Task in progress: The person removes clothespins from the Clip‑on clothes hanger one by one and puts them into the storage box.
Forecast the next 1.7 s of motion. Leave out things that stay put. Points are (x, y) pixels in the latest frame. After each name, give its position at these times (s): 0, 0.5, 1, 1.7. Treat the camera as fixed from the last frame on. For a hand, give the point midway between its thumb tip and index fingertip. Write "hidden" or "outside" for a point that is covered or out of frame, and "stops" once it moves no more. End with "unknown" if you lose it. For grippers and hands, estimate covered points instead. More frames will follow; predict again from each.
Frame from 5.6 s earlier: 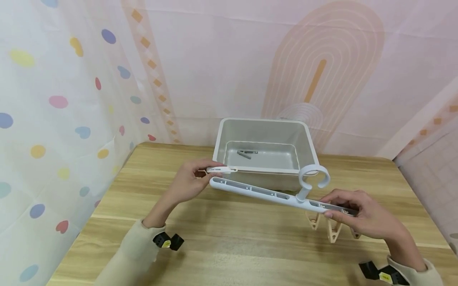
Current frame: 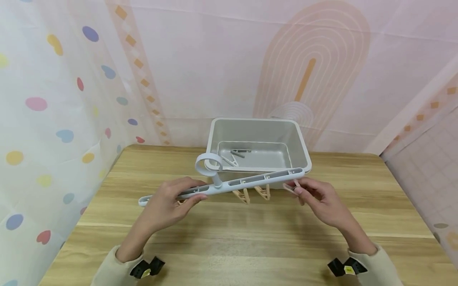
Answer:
pink clothespin: (293, 188) (299, 186) (303, 189) (300, 190)
right hand: (281, 188) (289, 186) (292, 188) (289, 189)

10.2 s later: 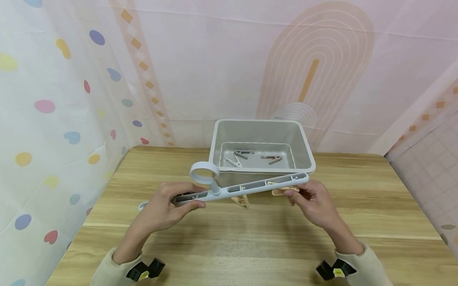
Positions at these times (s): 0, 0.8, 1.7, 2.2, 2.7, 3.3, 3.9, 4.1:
peach clothespin: (282, 189) (278, 189) (290, 183) (299, 165) (301, 156) (299, 146) (295, 135) (292, 133)
right hand: (271, 190) (268, 189) (280, 182) (288, 171) (286, 159) (285, 147) (282, 138) (280, 135)

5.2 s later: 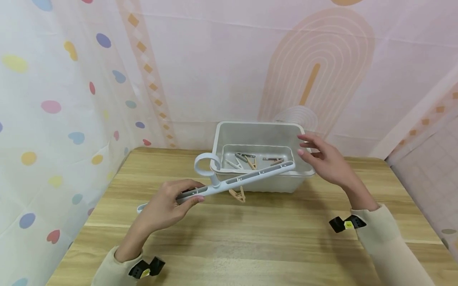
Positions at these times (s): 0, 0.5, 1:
right hand: (286, 144) (285, 153) (282, 165)

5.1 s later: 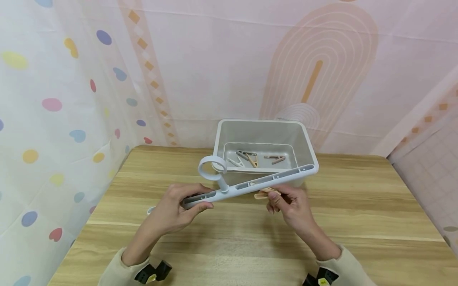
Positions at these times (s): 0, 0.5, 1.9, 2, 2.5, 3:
peach clothespin: (265, 192) (262, 189) (303, 160) (305, 156) (302, 139) (293, 130)
right hand: (254, 191) (254, 193) (291, 164) (292, 159) (288, 141) (281, 133)

